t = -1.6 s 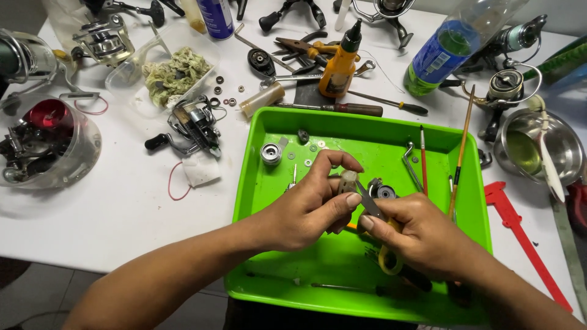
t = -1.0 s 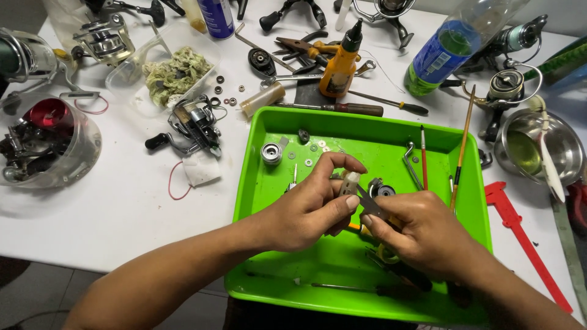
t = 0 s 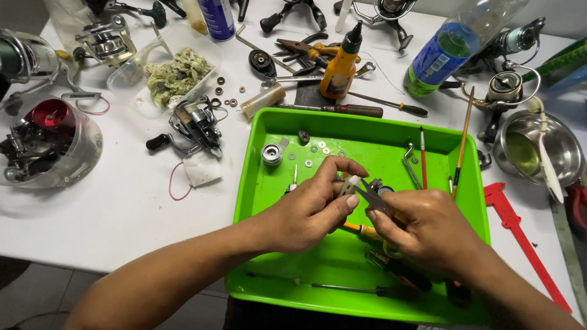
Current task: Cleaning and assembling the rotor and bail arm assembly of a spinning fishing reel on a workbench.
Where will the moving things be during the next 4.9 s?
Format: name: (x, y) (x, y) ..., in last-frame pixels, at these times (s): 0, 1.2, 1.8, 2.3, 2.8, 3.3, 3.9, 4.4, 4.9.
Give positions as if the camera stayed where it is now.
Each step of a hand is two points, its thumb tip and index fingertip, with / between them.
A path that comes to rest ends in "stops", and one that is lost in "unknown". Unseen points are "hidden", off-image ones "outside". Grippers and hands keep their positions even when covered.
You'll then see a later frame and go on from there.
left hand: (356, 199)/(364, 178) (357, 201)/(365, 166) (354, 202)/(361, 182) (355, 204)/(364, 180) (354, 201)/(364, 180) (349, 200)/(356, 182) (353, 198)/(352, 187) (356, 197)/(346, 190) (356, 197)/(346, 191)
right hand: (372, 217)/(393, 227) (372, 220)/(388, 225) (373, 222)/(382, 224) (374, 223)/(375, 221) (374, 221)/(383, 221) (374, 221)/(384, 220) (373, 222)/(376, 217) (377, 224)/(371, 215) (373, 222)/(377, 225)

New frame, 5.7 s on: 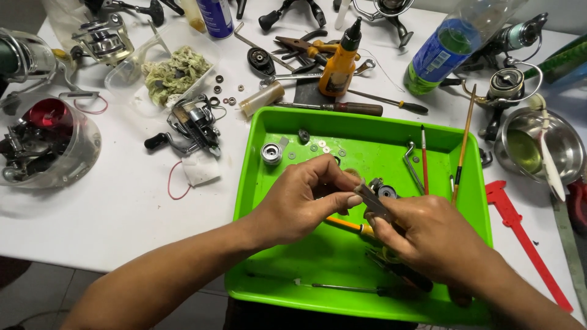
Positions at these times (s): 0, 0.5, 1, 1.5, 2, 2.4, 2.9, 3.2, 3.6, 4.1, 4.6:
right hand: (376, 225)/(375, 223) (373, 222)/(380, 228) (373, 223)/(377, 226) (377, 226)/(372, 215) (375, 223)/(375, 224) (373, 223)/(378, 229) (373, 223)/(374, 228) (376, 212)/(373, 216) (379, 221)/(383, 228) (379, 217)/(380, 224) (381, 224)/(384, 228)

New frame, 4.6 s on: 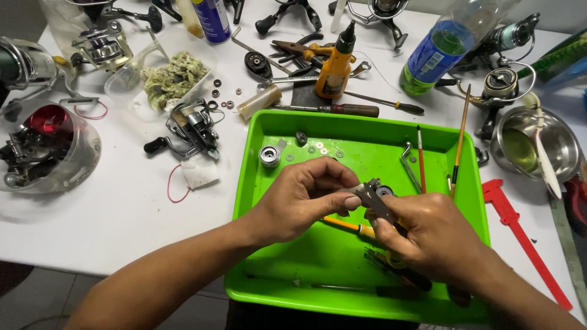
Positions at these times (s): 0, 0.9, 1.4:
right hand: (378, 224)/(383, 228) (371, 223)/(380, 233) (363, 223)/(370, 232)

